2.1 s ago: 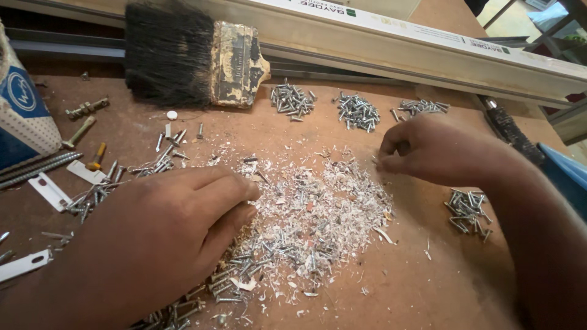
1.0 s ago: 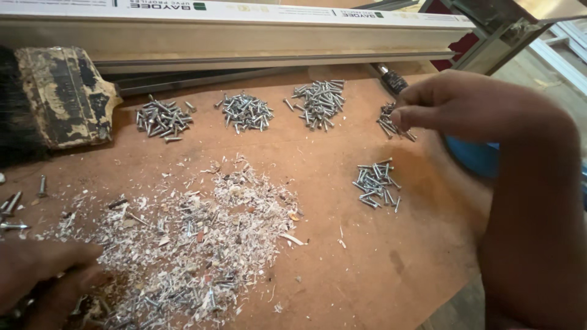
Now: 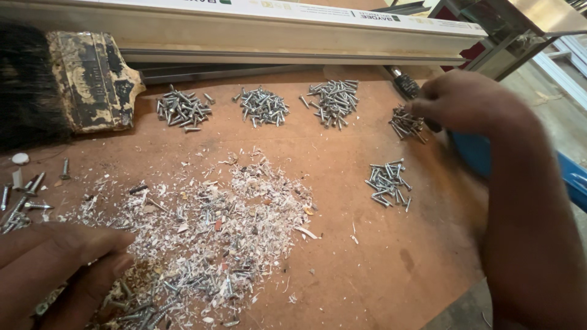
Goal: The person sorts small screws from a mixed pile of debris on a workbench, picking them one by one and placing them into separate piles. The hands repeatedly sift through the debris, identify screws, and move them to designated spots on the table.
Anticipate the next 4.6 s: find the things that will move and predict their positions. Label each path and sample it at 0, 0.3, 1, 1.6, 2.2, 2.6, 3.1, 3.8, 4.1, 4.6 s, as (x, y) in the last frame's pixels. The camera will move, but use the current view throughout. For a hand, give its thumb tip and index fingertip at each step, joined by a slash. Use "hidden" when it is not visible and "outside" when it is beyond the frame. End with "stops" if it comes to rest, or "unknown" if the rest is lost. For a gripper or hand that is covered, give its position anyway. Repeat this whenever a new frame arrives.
small silver screw: hidden (388, 109) (366, 130) hidden hidden hidden hidden hidden hidden hidden
thin dark screw: (157, 204) (157, 204) (157, 204) (157, 204) (157, 204) (157, 204) (147, 204) (375, 83) hidden hidden
left hand: (125, 256)/(128, 239) (128, 256)/(130, 237) (140, 264)/(129, 239) (120, 238)/(109, 226) (111, 234)/(99, 222) (105, 225)/(108, 220) (117, 247)/(127, 230) (100, 279)/(114, 253) (106, 287)/(111, 246) (97, 243)/(114, 221)
right hand: (412, 103)/(424, 107) (404, 68)/(377, 95) (376, 122)/(362, 116) (306, 92)/(304, 70) (302, 84)/(301, 73) (220, 181)/(213, 171) (166, 201)/(186, 186) (382, 84)/(379, 74) (352, 79)/(357, 57) (281, 167)/(272, 157)

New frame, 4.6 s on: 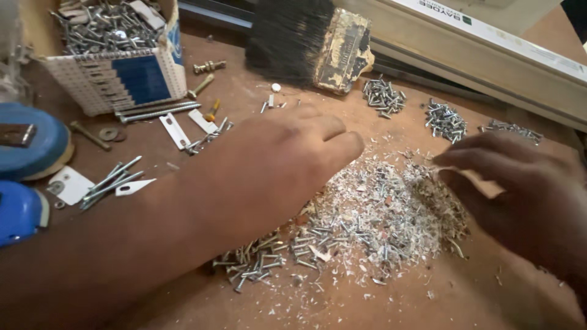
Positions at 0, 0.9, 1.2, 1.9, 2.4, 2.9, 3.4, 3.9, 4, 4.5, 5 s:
small silver screw: hidden hidden hidden hidden hidden hidden hidden (403, 171) (417, 162) (467, 153) hidden
left hand: (317, 168)/(333, 158) (316, 175)/(331, 172) (342, 181)/(351, 174) (361, 244)/(343, 212) (341, 184)/(325, 166) (337, 183)/(324, 164) (337, 183)/(324, 169) (334, 183)/(319, 170) (333, 182)/(319, 170) (328, 186)/(313, 170) (294, 183)/(286, 174)
right hand: (442, 180)/(437, 168) (415, 185)/(404, 177) (413, 194)/(400, 183) (397, 215)/(393, 203) (458, 112)/(457, 104) (424, 174)/(414, 165) (410, 183)/(404, 170) (426, 177)/(423, 171) (425, 175)/(420, 170) (462, 163)/(452, 143) (551, 130)/(555, 113)

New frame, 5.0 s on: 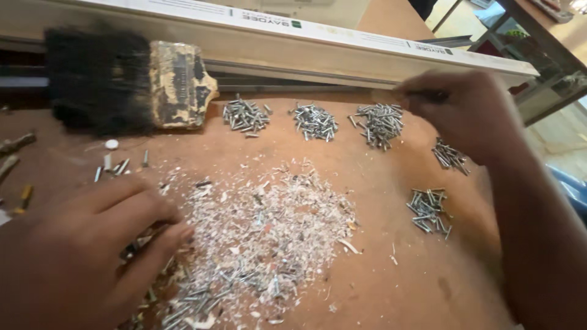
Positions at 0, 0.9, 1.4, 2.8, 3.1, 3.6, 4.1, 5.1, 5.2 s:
left hand: (180, 236)/(171, 228) (193, 241)/(174, 229) (188, 242)/(168, 232) (194, 240)/(176, 225) (195, 240)/(174, 227) (194, 241)/(176, 229) (194, 239)/(179, 227) (196, 240)/(178, 229) (196, 238)/(183, 225)
right hand: (404, 103)/(403, 87) (326, 252)/(305, 214) (368, 183)/(358, 177) (315, 232)/(312, 219) (304, 243)/(292, 226) (345, 200)/(329, 192) (339, 197)/(331, 201) (323, 246)/(317, 236) (341, 236)/(340, 225)

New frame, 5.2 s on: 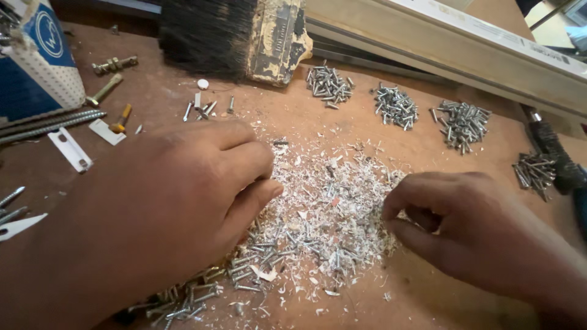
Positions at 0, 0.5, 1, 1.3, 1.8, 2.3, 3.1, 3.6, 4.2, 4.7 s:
small silver screw: hidden hidden hidden hidden (391, 178) (431, 151) hidden hidden hidden hidden
right hand: (395, 229)/(394, 219) (378, 228)/(379, 220) (393, 192)/(387, 201) (354, 203)/(357, 198) (403, 168)/(392, 177) (440, 138)/(435, 155) (361, 54)/(350, 74) (428, 71)/(384, 106) (421, 86)/(410, 81) (388, 101)/(383, 83)

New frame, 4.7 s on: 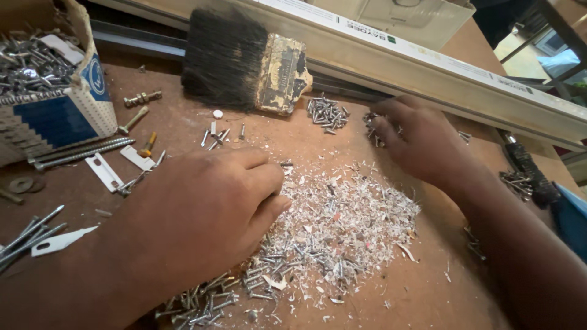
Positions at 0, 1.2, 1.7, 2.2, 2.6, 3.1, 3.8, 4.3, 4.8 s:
small silver screw: hidden hidden hidden (349, 202) (387, 174) hidden hidden hidden hidden
right hand: (379, 127)/(374, 111) (355, 190)/(353, 185) (374, 175)/(364, 176) (361, 208)/(362, 204) (401, 177)/(384, 179) (342, 197)/(351, 195) (338, 203)/(343, 200) (346, 197)/(350, 191) (354, 195)/(356, 199)

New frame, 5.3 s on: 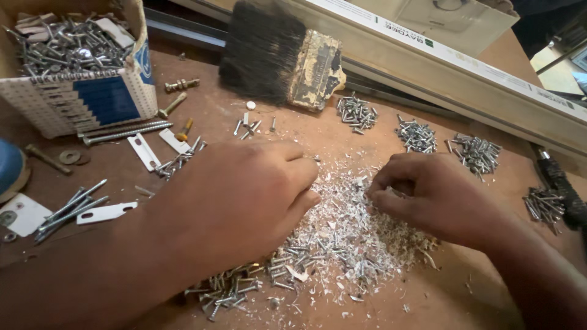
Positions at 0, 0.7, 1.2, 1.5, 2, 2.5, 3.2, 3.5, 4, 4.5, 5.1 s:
left hand: (312, 199)/(293, 192) (311, 196)/(293, 188) (311, 196)/(294, 188) (311, 198)/(291, 190) (312, 200)/(292, 191) (306, 198)/(288, 190) (306, 198)/(286, 190) (307, 199)/(289, 189) (305, 198)/(287, 189) (310, 196)/(293, 184) (301, 189)/(285, 176)
right hand: (369, 202)/(378, 200) (397, 174)/(395, 171) (377, 184)/(371, 173) (432, 153)/(446, 163) (449, 170)/(463, 165) (444, 129)/(434, 126) (396, 169)/(396, 162) (379, 200)/(382, 192) (427, 192)/(428, 185) (373, 113)/(366, 103) (393, 241)/(374, 219)

